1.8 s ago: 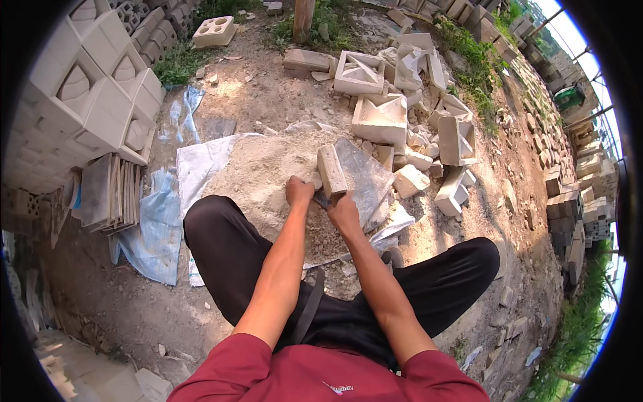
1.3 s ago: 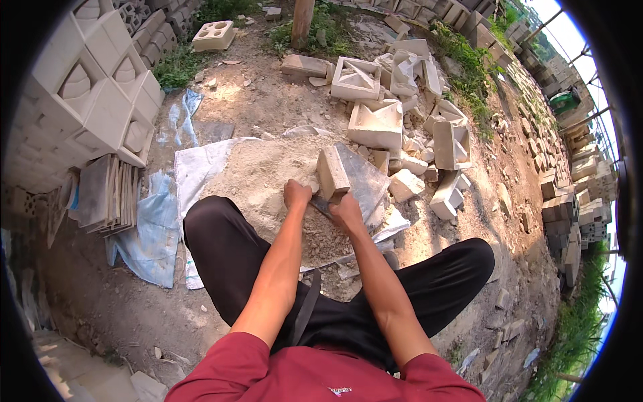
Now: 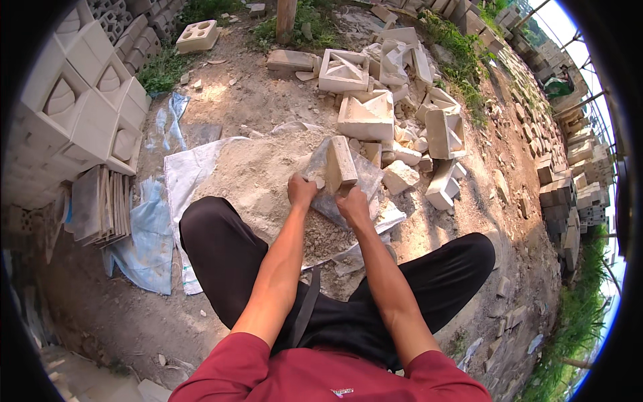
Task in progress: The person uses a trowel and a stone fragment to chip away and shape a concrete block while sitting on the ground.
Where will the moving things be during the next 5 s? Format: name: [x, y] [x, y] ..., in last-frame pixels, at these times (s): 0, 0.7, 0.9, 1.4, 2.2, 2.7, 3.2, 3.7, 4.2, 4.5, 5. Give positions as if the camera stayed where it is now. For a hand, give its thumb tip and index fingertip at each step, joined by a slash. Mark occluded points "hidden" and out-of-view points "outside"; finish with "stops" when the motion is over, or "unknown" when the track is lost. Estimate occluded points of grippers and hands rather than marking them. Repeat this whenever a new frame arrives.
wooden block mallet: [340, 167] [333, 168] [328, 166] [336, 174] [334, 173] [332, 167] [322, 167] [329, 175] [338, 169] [328, 173] [323, 177]
small pale stone fragment: [316, 183] [297, 184] stops
left hand: [312, 183]/[307, 183] [290, 185]/[284, 186] [286, 186]/[279, 187] [306, 115]/[299, 113] [297, 170]/[281, 157] [300, 170]/[285, 157] [300, 173]/[285, 158] [301, 168]/[286, 155] [298, 166]/[283, 153] [301, 168]/[286, 153] [298, 171]/[280, 158]
right hand: [339, 195]/[354, 190] [332, 196]/[346, 191] [321, 194]/[336, 191] [332, 201]/[348, 198] [330, 201]/[345, 199] [329, 193]/[343, 192] [320, 196]/[334, 195] [326, 200]/[343, 200] [334, 193]/[349, 194] [326, 200]/[341, 199] [322, 206]/[338, 204]

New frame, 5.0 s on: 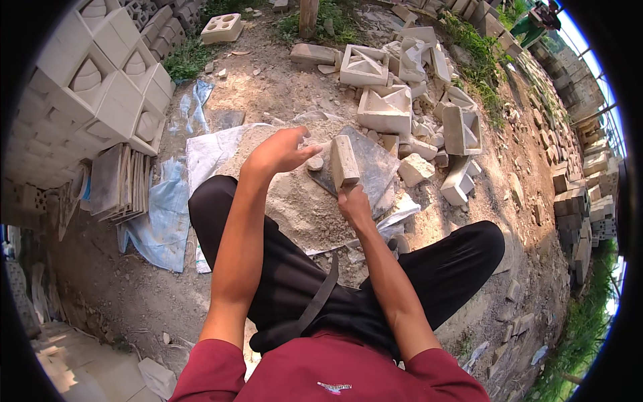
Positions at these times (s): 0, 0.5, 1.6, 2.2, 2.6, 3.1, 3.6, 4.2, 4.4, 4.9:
wooden block mallet: [344, 162] [347, 167] [405, 154] [413, 139] [398, 107] [372, 101] [391, 112] [367, 100] [377, 104] [431, 161]
gray square tile slab: [363, 169] [363, 169] [363, 169] [363, 169] [349, 154] [337, 159] [346, 160] [333, 144] [336, 140] [348, 144]
small pale stone fragment: [315, 163] [315, 163] [314, 159] [318, 157] [294, 137] [283, 145] [296, 182] [296, 193] stops
left hand: [320, 148]/[304, 137] [329, 148]/[315, 136] [318, 170]/[307, 150] [321, 165]/[305, 151] [305, 142]/[280, 139] [295, 146]/[272, 143] [303, 189]/[286, 172] [350, 168]/[341, 143] [349, 168]/[337, 141] [361, 168]/[361, 141]
right hand: [341, 189]/[357, 189] [340, 200]/[355, 200] [385, 171]/[389, 174] [389, 162]/[391, 163] [374, 146]/[388, 136] [363, 146]/[379, 128] [377, 151]/[392, 138] [358, 150]/[366, 137] [359, 149]/[368, 137] [408, 160]/[407, 162]

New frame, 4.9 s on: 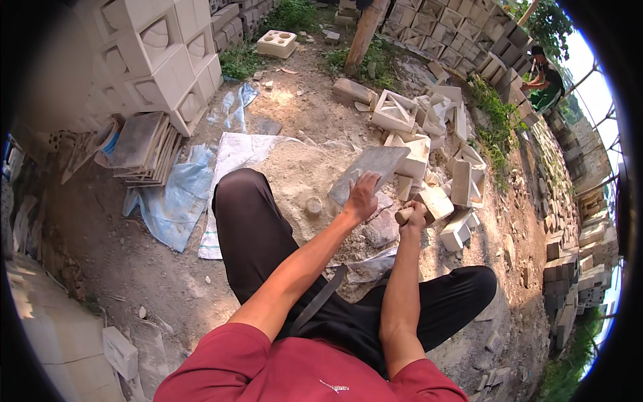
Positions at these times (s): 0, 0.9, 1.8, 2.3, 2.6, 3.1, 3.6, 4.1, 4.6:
wooden block mallet: [433, 204] [420, 200] [421, 213] [381, 197] [382, 197] [373, 198] [378, 198] [379, 184] [375, 189]
gray square tile slab: [369, 173] [367, 179] [389, 197] [404, 189] stops
small pale stone fragment: [313, 206] [313, 206] [313, 206] [307, 199] [316, 195] [351, 199] [356, 200] stops
left hand: [373, 197]/[378, 174] [377, 205]/[381, 184] [367, 219]/[359, 196] [310, 209]/[304, 198] [314, 203]/[311, 198] [341, 199]/[336, 198] [347, 204]/[344, 197] stops
right hand: [413, 200]/[411, 202] [411, 203]/[408, 207] [406, 217]/[402, 223] [364, 215]/[372, 221] [365, 216]/[375, 219] [359, 225]/[362, 230] [362, 226]/[364, 231] [368, 215]/[374, 215] [366, 222]/[375, 220]

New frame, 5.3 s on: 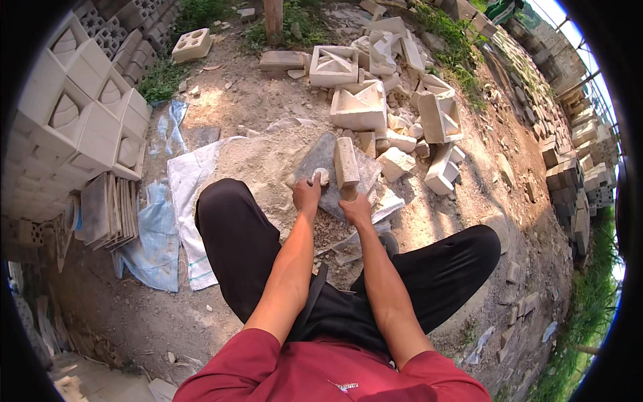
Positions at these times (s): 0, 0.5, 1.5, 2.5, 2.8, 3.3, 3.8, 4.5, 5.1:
wooden block mallet: [346, 164] [340, 164] [335, 159] [335, 148] [330, 159] [329, 154] [330, 151] [329, 163] [337, 158]
left hand: [321, 180]/[311, 184] [319, 178]/[309, 168] [317, 184]/[310, 176] [310, 179]/[307, 175] [309, 179]/[307, 175] [308, 178]/[305, 176] [309, 179]/[306, 174] stops
right hand: [342, 201]/[351, 199] [337, 202]/[346, 198] [333, 198]/[340, 195] [331, 189]/[342, 185] [331, 199]/[341, 194] [331, 193]/[340, 188] [328, 194]/[339, 189] [329, 201]/[338, 198] [331, 197]/[341, 194]

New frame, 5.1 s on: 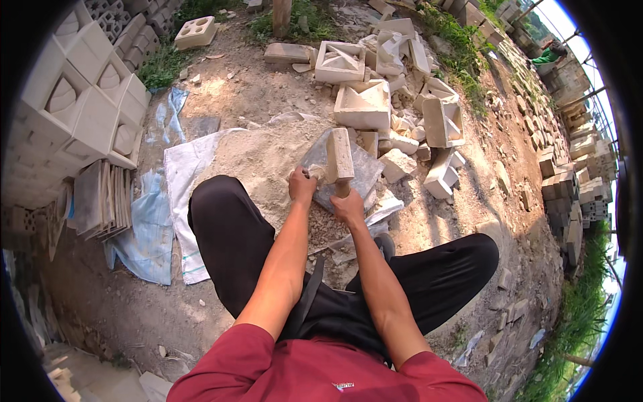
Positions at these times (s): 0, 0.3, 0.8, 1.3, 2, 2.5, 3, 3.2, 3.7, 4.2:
wooden block mallet: [340, 157] [336, 165] [341, 164] [338, 160] [333, 163] [331, 161] [314, 167] [336, 161] [327, 164] [323, 160]
small pale stone fragment: [316, 173] [316, 171] [314, 173] [315, 170] [304, 171] [295, 170] [283, 168] [305, 170] [302, 169] [286, 169]
left hand: [314, 176]/[306, 174] [314, 175]/[304, 172] [314, 177]/[305, 174] [313, 174]/[303, 171] [313, 177]/[297, 165] [302, 175]/[285, 169] [291, 167]/[275, 171] [309, 172]/[294, 171] [310, 170]/[298, 172] [295, 167]/[284, 170]
right hand: [332, 196]/[342, 194] [333, 199]/[343, 199] [340, 199]/[346, 201] [332, 198]/[341, 199] [330, 197]/[341, 199] [325, 197]/[336, 198] [322, 205]/[332, 201] [332, 198]/[342, 197] [322, 204]/[332, 203] [319, 200]/[328, 201]

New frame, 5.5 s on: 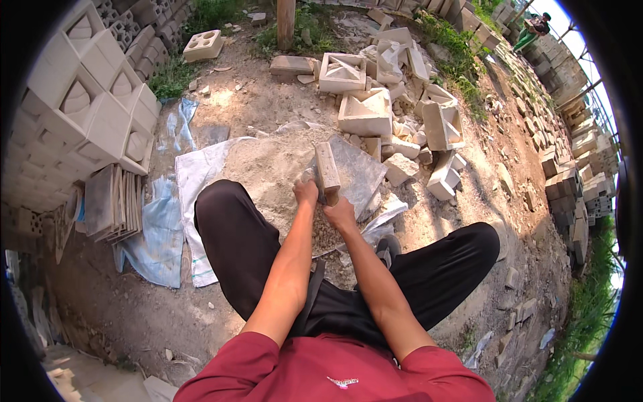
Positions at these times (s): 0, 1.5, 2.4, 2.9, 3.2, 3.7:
wooden block mallet: [327, 169] [342, 163] [327, 159] [327, 175] [329, 164] [328, 175]
small pale stone fragment: [307, 176] [313, 182] [275, 142] [276, 102] [290, 99] [298, 101]
left hand: [313, 178]/[300, 180] [318, 187]/[303, 182] [269, 138]/[280, 142] [269, 102]/[281, 104] [283, 102]/[296, 103] [290, 102]/[301, 106]
right hand: [325, 204]/[335, 204] [336, 197]/[344, 204] [318, 195]/[328, 202] [324, 206]/[334, 211] [324, 202]/[333, 207] [327, 208]/[337, 211]

